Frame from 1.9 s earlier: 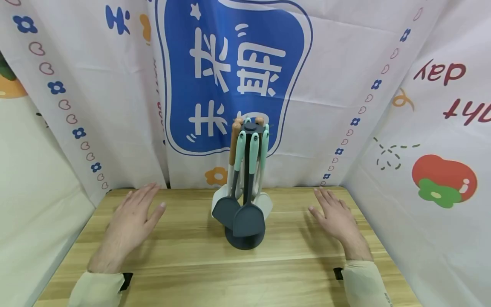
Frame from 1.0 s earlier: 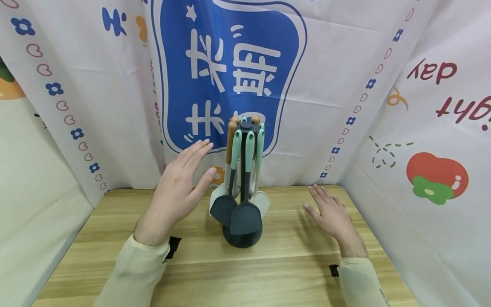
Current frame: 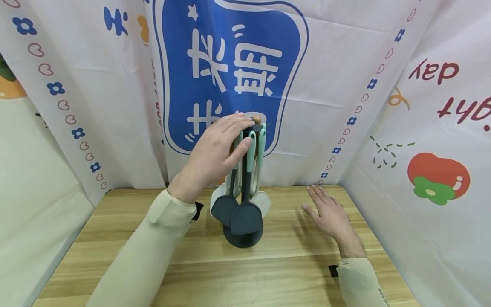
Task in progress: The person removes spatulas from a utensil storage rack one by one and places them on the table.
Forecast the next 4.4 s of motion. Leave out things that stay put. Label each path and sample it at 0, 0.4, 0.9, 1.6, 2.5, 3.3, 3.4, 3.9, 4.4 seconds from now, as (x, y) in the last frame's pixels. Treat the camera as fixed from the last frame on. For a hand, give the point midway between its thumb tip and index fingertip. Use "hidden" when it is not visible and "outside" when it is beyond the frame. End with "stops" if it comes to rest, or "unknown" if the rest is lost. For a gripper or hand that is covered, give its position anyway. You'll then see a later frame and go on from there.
white spatula with mint handle: (259, 173) (259, 173) (259, 173) (259, 173) (258, 173) (266, 174) (267, 174) (277, 173) (297, 171)
right hand: (299, 196) (299, 192) (291, 185) (270, 176) (250, 179) (259, 179) (261, 179) (273, 178) (290, 176)

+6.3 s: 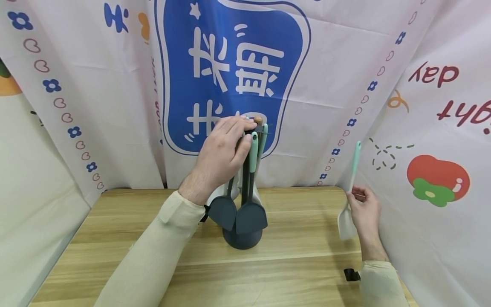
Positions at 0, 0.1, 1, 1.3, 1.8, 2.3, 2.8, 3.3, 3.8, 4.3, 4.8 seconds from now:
white spatula with mint handle: (351, 188) (351, 190) (346, 204) (345, 206) (345, 211) (344, 215) (345, 217) stops
right hand: (343, 190) (343, 191) (339, 204) (339, 206) (338, 211) (337, 216) (339, 219) (338, 213) (330, 195) (320, 185) (308, 177)

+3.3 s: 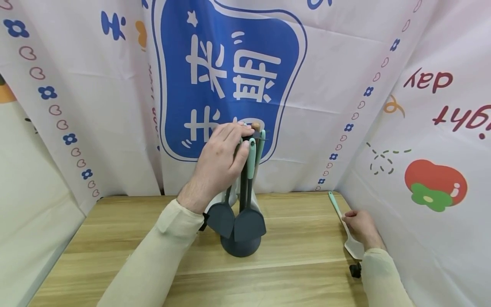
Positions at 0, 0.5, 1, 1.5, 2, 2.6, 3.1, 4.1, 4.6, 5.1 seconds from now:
right hand: (337, 218) (329, 200) (318, 190) (306, 182) (292, 181) (272, 185) (256, 184) (241, 188) (243, 189) (245, 190)

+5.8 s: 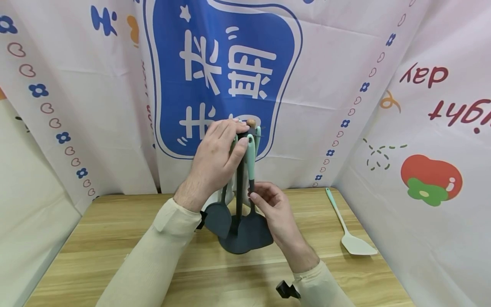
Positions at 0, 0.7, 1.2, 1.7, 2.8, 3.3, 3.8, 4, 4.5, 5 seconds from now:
dark gray spatula with mint handle: (252, 189) (273, 185) (291, 184) (305, 186) (318, 201) (320, 207) (321, 212) (321, 213) (324, 219) (323, 219)
right hand: (245, 191) (267, 185) (284, 181) (299, 183) (311, 195) (311, 200) (313, 204) (314, 205) (315, 210) (315, 212)

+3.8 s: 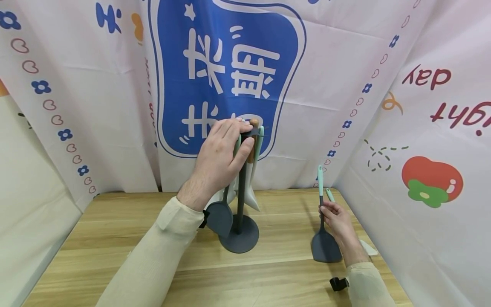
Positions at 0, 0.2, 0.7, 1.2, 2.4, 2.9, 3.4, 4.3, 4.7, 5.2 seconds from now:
dark gray spatula with mint handle: (322, 212) (322, 213) (325, 219) stops
right hand: (314, 204) (314, 205) (316, 210) (316, 212) (312, 216) (313, 215) (309, 200) (285, 183) (271, 177) (256, 171)

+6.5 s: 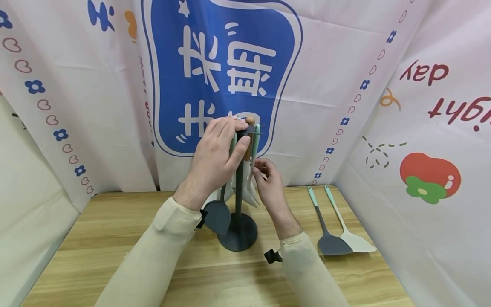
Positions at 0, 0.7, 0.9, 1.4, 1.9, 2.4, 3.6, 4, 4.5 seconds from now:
white spatula with mint handle: (252, 166) (262, 166) (266, 165) (275, 166) (281, 166) (287, 173) (300, 198) (302, 204) (303, 211)
right hand: (246, 165) (255, 166) (259, 166) (267, 166) (275, 165) (280, 172) (295, 190) (295, 195) (296, 203)

